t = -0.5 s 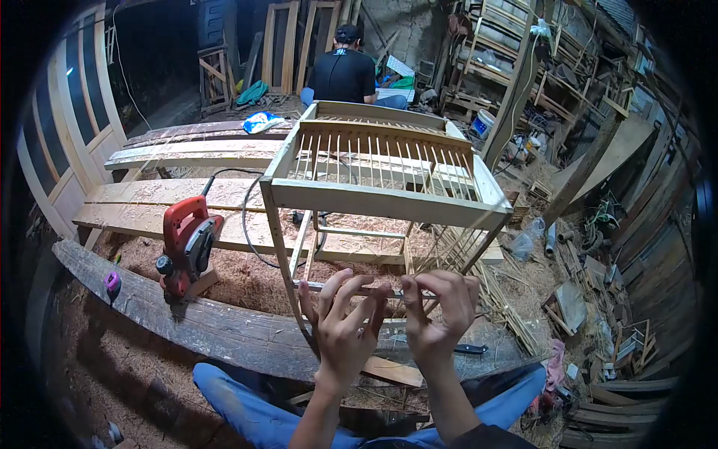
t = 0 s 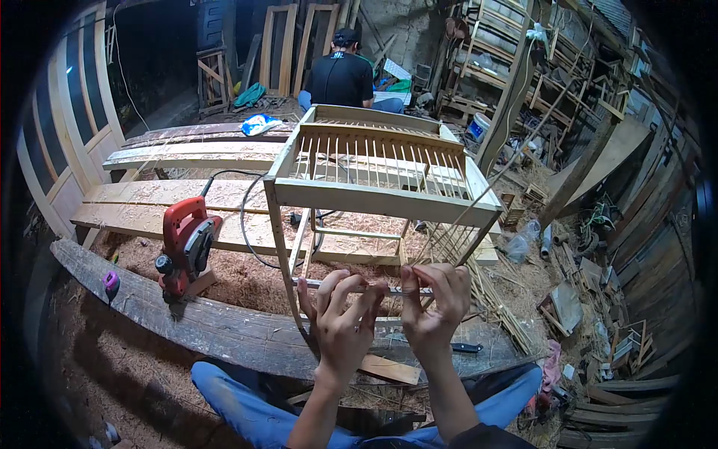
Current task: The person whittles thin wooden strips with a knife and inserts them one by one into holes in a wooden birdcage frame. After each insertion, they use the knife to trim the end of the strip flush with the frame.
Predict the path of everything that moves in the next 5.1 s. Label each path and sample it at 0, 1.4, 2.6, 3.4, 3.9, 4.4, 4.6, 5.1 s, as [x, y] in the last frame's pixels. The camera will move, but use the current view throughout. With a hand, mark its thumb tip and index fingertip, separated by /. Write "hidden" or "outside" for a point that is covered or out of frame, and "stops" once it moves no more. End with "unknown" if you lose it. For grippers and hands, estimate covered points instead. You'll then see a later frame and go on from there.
thin wooden strip: [489, 184] [542, 265] [414, 241] [388, 273] [396, 278] [406, 288] [428, 301] [364, 285]
left hand: [374, 295]/[375, 291] [373, 297]/[386, 285] [383, 304]/[388, 285] [378, 306]/[387, 285] [379, 307]/[390, 289] [375, 306]/[386, 287] [379, 308]/[390, 289] [396, 329]/[403, 318]
right hand: [405, 272]/[411, 268] [424, 280]/[425, 280] [387, 317]/[393, 314] [383, 320]/[393, 328] [383, 319]/[392, 329] [382, 326]/[392, 335] [395, 333]/[407, 338] [386, 342]/[403, 341]

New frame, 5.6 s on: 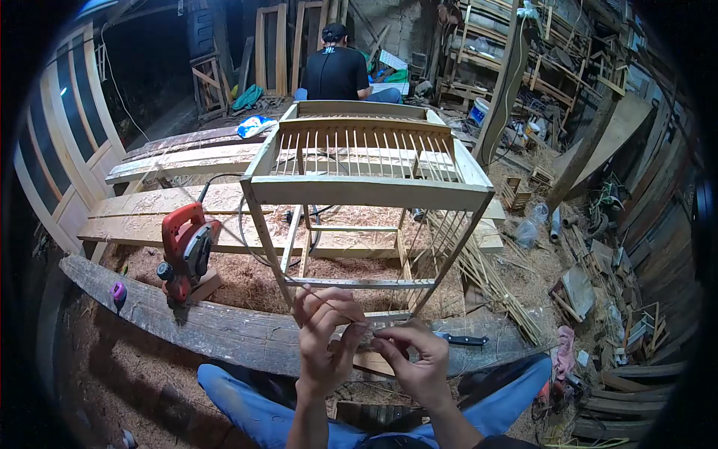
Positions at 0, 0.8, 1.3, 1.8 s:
thin wooden strip: [265, 258] [282, 278] [294, 280] [299, 289]
left hand: [363, 319]/[363, 321] [379, 334]/[374, 327] [377, 330]/[374, 325] [386, 328]/[380, 324]
right hand: [374, 342]/[379, 329] [381, 348]/[383, 337] [393, 345]/[389, 330] [458, 299]/[470, 285]

